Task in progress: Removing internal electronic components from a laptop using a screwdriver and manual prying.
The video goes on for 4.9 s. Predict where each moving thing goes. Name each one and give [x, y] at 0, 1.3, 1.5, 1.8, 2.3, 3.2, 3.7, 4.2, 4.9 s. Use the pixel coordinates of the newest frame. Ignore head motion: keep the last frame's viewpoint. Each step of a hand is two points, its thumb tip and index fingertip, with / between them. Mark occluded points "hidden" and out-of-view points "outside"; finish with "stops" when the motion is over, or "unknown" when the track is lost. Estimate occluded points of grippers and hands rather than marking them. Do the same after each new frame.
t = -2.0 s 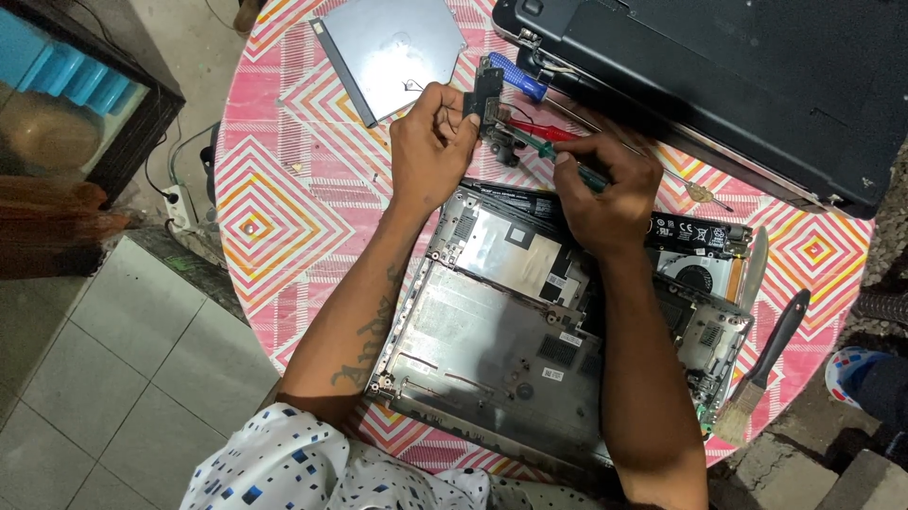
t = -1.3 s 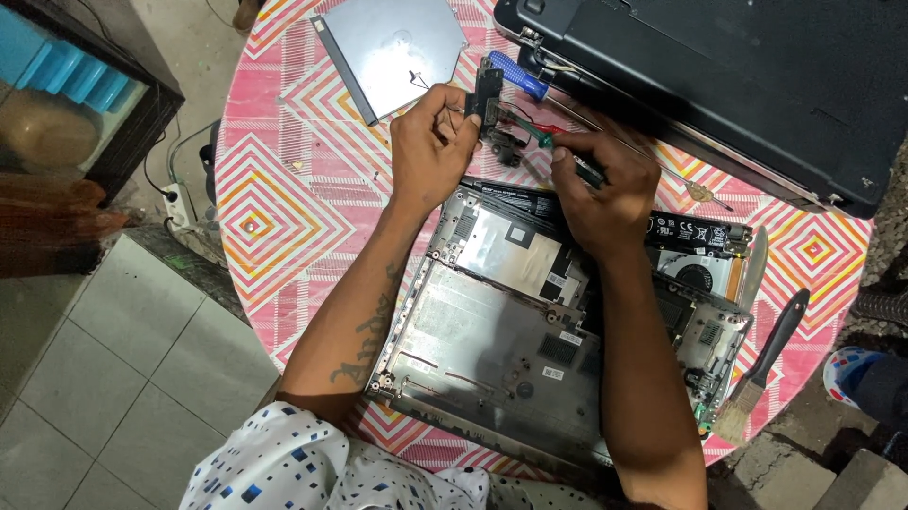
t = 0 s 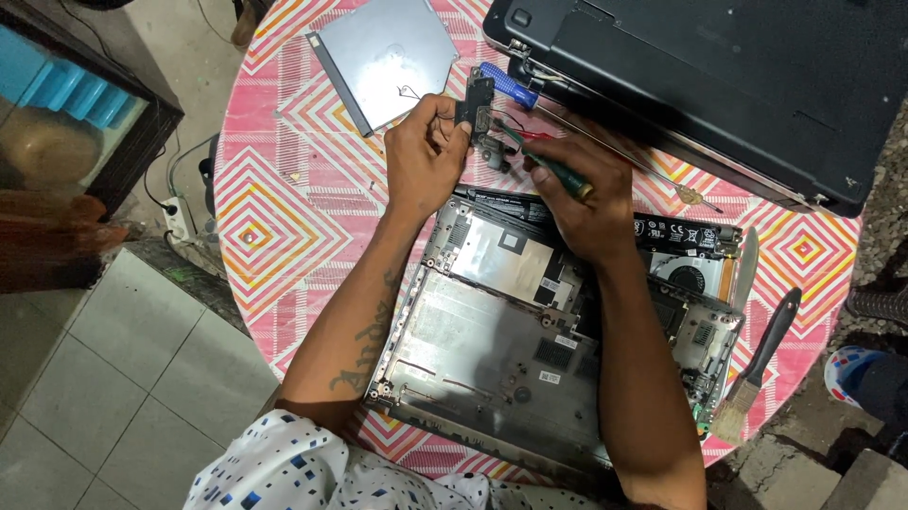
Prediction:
right hand: [533, 167]/[525, 143] [540, 178]/[526, 166] [538, 172]/[526, 156] [532, 178]/[517, 165] [535, 173]/[521, 162] [527, 168]/[518, 160] [546, 156]/[527, 154] [558, 138]/[541, 147] [561, 150]/[545, 150]

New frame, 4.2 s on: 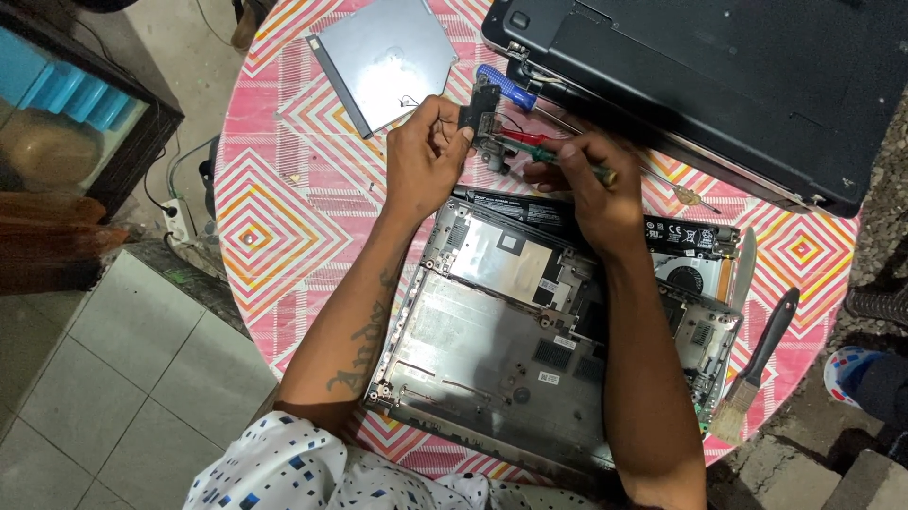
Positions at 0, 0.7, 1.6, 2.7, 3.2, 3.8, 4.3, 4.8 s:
left hand: [461, 131]/[462, 127] [461, 126]/[465, 119] [462, 126]/[467, 120] [462, 126]/[472, 117] [459, 126]/[464, 110] [449, 123]/[468, 136] [480, 142]/[481, 131] [469, 123]/[476, 121]
right hand: [556, 139]/[539, 148] [559, 151]/[543, 151] [552, 154]/[538, 148] [535, 168]/[527, 155] [549, 160]/[533, 153] [561, 155]/[544, 149] [559, 158]/[540, 150] [581, 153]/[559, 142]

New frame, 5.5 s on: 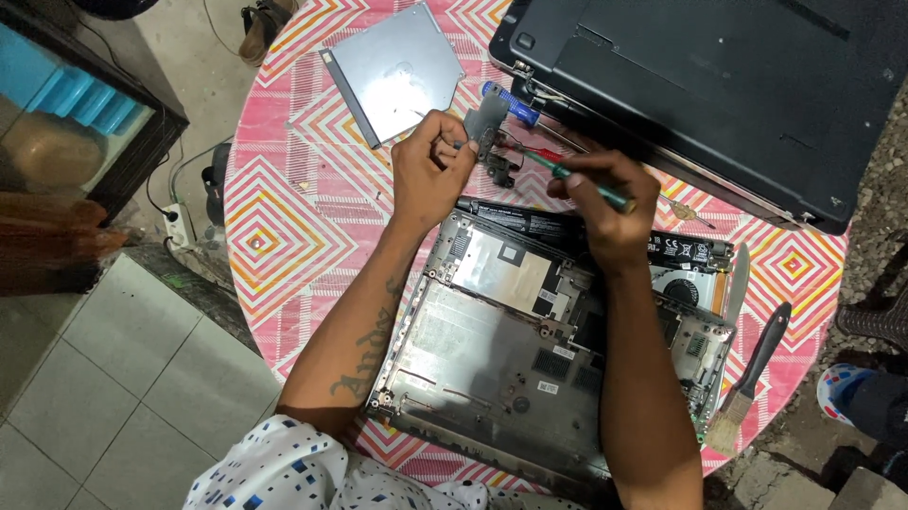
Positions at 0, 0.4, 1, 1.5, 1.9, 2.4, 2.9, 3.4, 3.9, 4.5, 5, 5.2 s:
black laptop speaker module with wire: [487, 120] [487, 123] [485, 124] [483, 124] [480, 122] [483, 124] [485, 128] [479, 123] [481, 124] [479, 126] [456, 112] [475, 122]
green-handled screwdriver: [570, 176] [557, 178] [551, 180] [544, 184] [535, 190] [548, 182] [550, 182] [559, 179] [556, 179] [558, 170] [567, 164] [559, 165]
left hand: [470, 144]/[463, 142] [463, 140]/[469, 115] [461, 141]/[470, 121] [461, 139]/[469, 121] [458, 138]/[465, 121] [460, 142]/[468, 128] [463, 142]/[472, 130] [465, 137]/[469, 125] [466, 138]/[470, 125] [472, 143]/[471, 131] [457, 130]/[448, 98] [477, 152]/[468, 110]
right hand: [565, 177]/[561, 163] [549, 178]/[539, 159] [539, 184]/[534, 166] [531, 186]/[526, 165] [521, 199]/[515, 181] [537, 187]/[530, 168] [539, 182]/[528, 169] [571, 175]/[555, 164] [548, 179]/[541, 160] [573, 162]/[553, 154] [560, 167]/[553, 146] [554, 168]/[547, 144]

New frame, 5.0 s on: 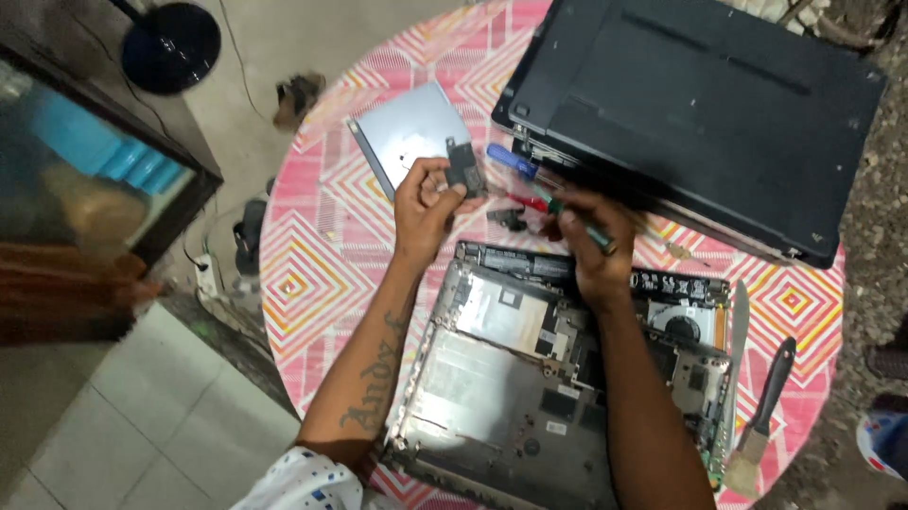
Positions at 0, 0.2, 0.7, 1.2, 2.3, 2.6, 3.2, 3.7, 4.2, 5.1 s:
black laptop speaker module with wire: [464, 170] [479, 179] [521, 452] [441, 201] [451, 206] [454, 204] [459, 211] stops
green-handled screwdriver: [565, 211] [558, 214] [550, 220] [532, 224] [530, 189] stops
red toothbrush: [532, 203] [539, 214] [510, 265] [496, 255] [511, 215] [490, 239] [528, 231] [506, 237] [510, 219] [509, 228]
left hand: [464, 185]/[456, 159] [481, 203]/[472, 169] [500, 483]/[496, 426] [434, 221]/[429, 202] [445, 220]/[447, 206] [443, 217]/[448, 197] [447, 224]/[452, 203] stops
right hand: [556, 214]/[549, 196] [550, 215]/[543, 195] [541, 222]/[534, 204] [514, 235]/[506, 207] [541, 222]/[526, 210] [511, 232]/[512, 233] [539, 228]/[540, 221] [531, 231]/[529, 227] stops

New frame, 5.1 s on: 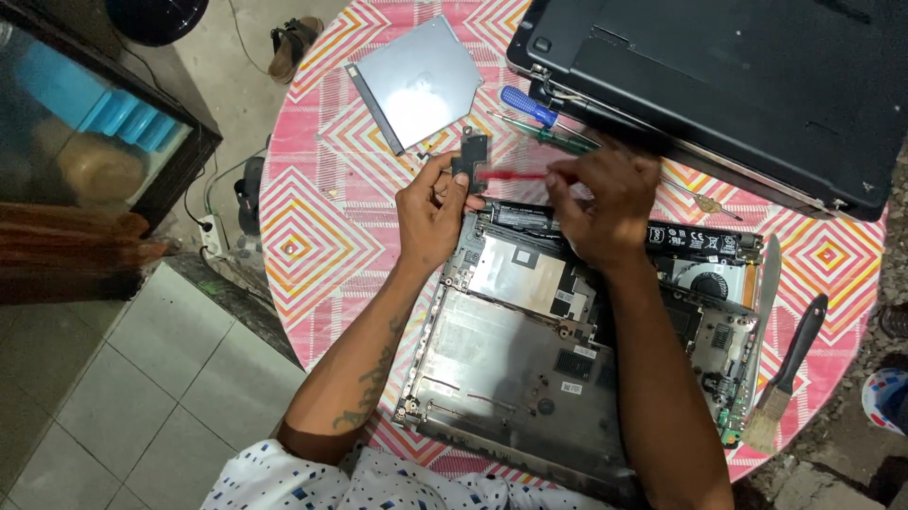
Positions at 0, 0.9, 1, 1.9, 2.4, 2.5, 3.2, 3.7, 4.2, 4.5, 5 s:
red toothbrush: [531, 177] [547, 160] [530, 182] [533, 176] [531, 178] [552, 149] [536, 176] [537, 174] [535, 176] [569, 152] [561, 155]
right hand: [550, 175]/[554, 176] [567, 160]/[574, 159] [543, 176]/[552, 174] [548, 176]/[556, 173] [544, 171]/[553, 171] [571, 154]/[583, 153] [549, 172]/[562, 169] [553, 175]/[567, 173] [549, 179]/[561, 176] [585, 157]/[592, 160] [575, 158]/[584, 159]

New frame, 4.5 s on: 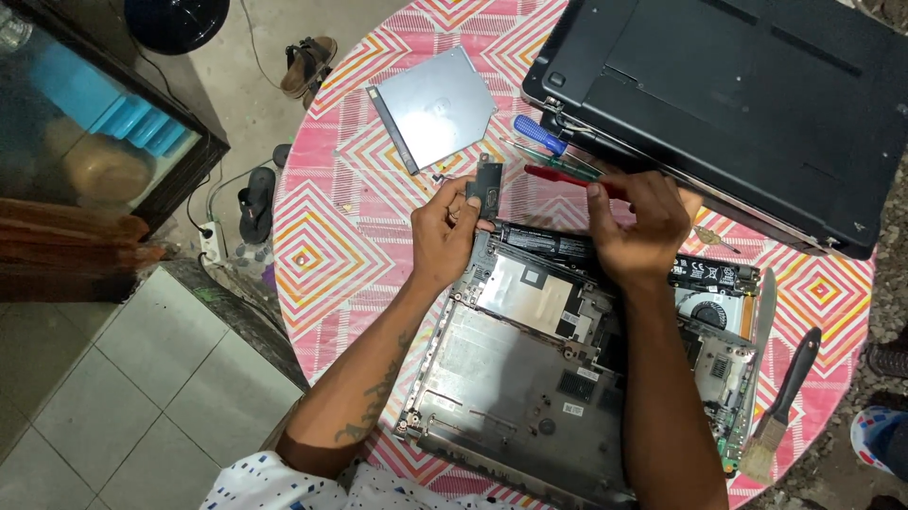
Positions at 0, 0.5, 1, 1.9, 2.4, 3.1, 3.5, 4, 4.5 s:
red toothbrush: [576, 180] [569, 183] [562, 185] [559, 186] [539, 205] [544, 197] [548, 188] [555, 178] [553, 166]
left hand: [470, 202]/[480, 182] [467, 201]/[471, 176] [467, 200]/[469, 175] [461, 198]/[455, 184] [470, 201]/[464, 197] [475, 201]/[469, 200] [471, 202]/[463, 201] [468, 203]/[462, 200] [482, 204]/[482, 198]
right hand: [592, 186]/[598, 188] [582, 186]/[590, 188] [578, 190]/[584, 191] [574, 190]/[579, 190] [556, 202]/[563, 199] [559, 198]/[573, 199] [561, 193]/[573, 190] [576, 185]/[580, 181] [579, 182]/[577, 176]

